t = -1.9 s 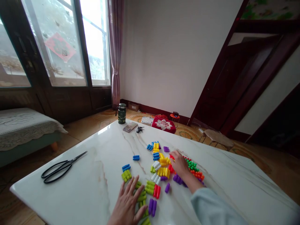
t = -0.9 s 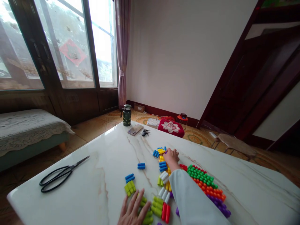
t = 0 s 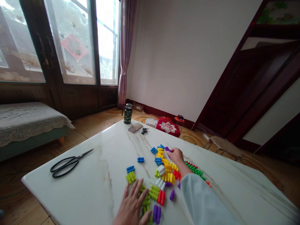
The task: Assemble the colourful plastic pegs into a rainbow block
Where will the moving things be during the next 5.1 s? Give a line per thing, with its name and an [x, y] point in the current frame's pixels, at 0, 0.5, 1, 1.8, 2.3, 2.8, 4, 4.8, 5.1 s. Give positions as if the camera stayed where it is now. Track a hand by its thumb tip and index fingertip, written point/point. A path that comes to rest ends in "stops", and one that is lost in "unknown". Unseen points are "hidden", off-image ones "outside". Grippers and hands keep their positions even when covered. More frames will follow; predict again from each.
purple double peg block: [168, 149] [181, 215] [182, 220] outside outside [183, 224] [203, 203] [206, 199] [206, 199]
purple double peg block: [157, 214] [157, 214] [157, 214] [157, 210] [171, 211] [167, 218] stops
right hand: [167, 153]/[169, 154] [178, 215]/[180, 213] [169, 202]/[166, 184] [157, 218]/[157, 202] [182, 214]/[179, 209] outside/[182, 210] [204, 208]/[205, 202] [207, 207]/[203, 204] [203, 207]/[200, 202]

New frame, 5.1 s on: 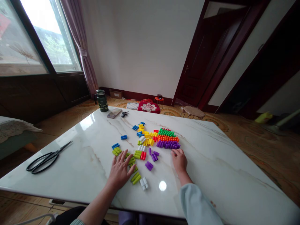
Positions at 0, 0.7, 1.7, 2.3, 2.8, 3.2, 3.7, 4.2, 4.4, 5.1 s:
purple double peg block: [149, 166] [149, 166] [149, 166] [149, 166] [149, 166] [149, 166] [149, 166] [154, 160] [169, 156] [171, 156]
purple double peg block: [156, 153] [155, 153] [166, 148] [166, 146] hidden hidden hidden hidden hidden hidden
right hand: [173, 152]/[172, 150] [156, 156]/[156, 156] [166, 149]/[167, 149] [164, 152]/[163, 151] [164, 152]/[163, 150] [157, 156]/[154, 150] [154, 158]/[153, 155] [152, 163]/[150, 161] [167, 155]/[167, 154] [171, 158]/[170, 154]

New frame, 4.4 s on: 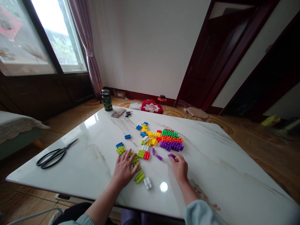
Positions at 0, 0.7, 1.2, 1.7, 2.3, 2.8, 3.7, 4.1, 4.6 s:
purple double peg block: [172, 156] [174, 156] [175, 150] [177, 148] hidden hidden hidden hidden hidden
right hand: [171, 156]/[170, 154] [174, 159]/[173, 155] [175, 152]/[176, 150] [174, 155]/[172, 151] [170, 155]/[169, 151] [169, 155]/[168, 152] [171, 156]/[170, 158] [169, 156]/[168, 158] [163, 161]/[160, 159]

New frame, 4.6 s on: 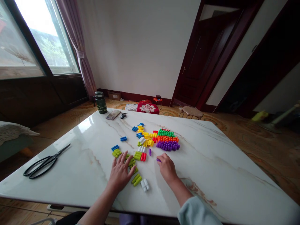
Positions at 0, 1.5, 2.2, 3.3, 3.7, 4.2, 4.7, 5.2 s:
purple single peg: [159, 160] [161, 149] hidden hidden hidden hidden hidden hidden
purple single peg: [150, 152] [150, 152] [165, 155] [178, 148] [178, 147] hidden hidden hidden
right hand: [160, 161]/[157, 159] [162, 152]/[160, 150] [166, 157]/[165, 154] [176, 151]/[175, 149] [174, 158]/[171, 153] [165, 176]/[167, 163] stops

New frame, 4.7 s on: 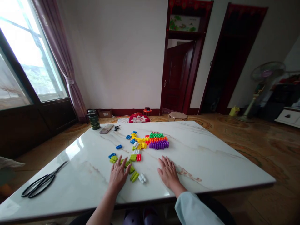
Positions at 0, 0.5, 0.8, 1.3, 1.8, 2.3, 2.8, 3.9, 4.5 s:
bunch of lime green peg blocks: [130, 167] [130, 167] [130, 167] [130, 167] [130, 167] [130, 167] [127, 165] [134, 165] [133, 162]
white double peg block: [142, 178] [142, 178] [142, 178] [142, 178] [142, 178] hidden hidden [137, 163] [137, 160]
left hand: [129, 164]/[127, 158] [129, 166]/[128, 159] [131, 166]/[130, 159] [131, 163]/[129, 157] [153, 174]/[149, 157] [146, 184]/[147, 159] [136, 167]/[141, 156] [131, 170]/[133, 157] [129, 165]/[132, 157]
right hand: [159, 168]/[159, 159] [159, 168]/[159, 159] [159, 168]/[159, 159] [157, 169]/[156, 162] [151, 171]/[152, 164] [144, 166]/[145, 163] [141, 168]/[143, 161] [136, 172]/[137, 161] [138, 167]/[137, 157]

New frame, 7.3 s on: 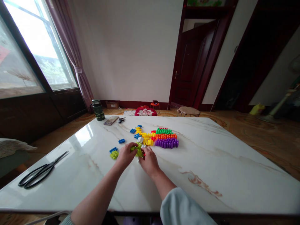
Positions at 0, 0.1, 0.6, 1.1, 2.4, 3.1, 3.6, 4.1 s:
lime green peg block: hidden hidden hidden hidden [128, 182] [131, 173] [134, 167] [135, 150]
left hand: [135, 150]/[138, 147] [135, 150]/[138, 147] [135, 151]/[138, 147] [135, 150]/[139, 147] [129, 183]/[132, 170] [130, 174]/[136, 171] [132, 170]/[138, 168] [134, 152]/[135, 150]
right hand: [142, 157]/[140, 151] [142, 157]/[140, 151] [142, 157]/[139, 152] [141, 156]/[139, 151] [159, 155]/[157, 153] [161, 152]/[160, 150] [162, 151]/[161, 148] [156, 152]/[155, 150]

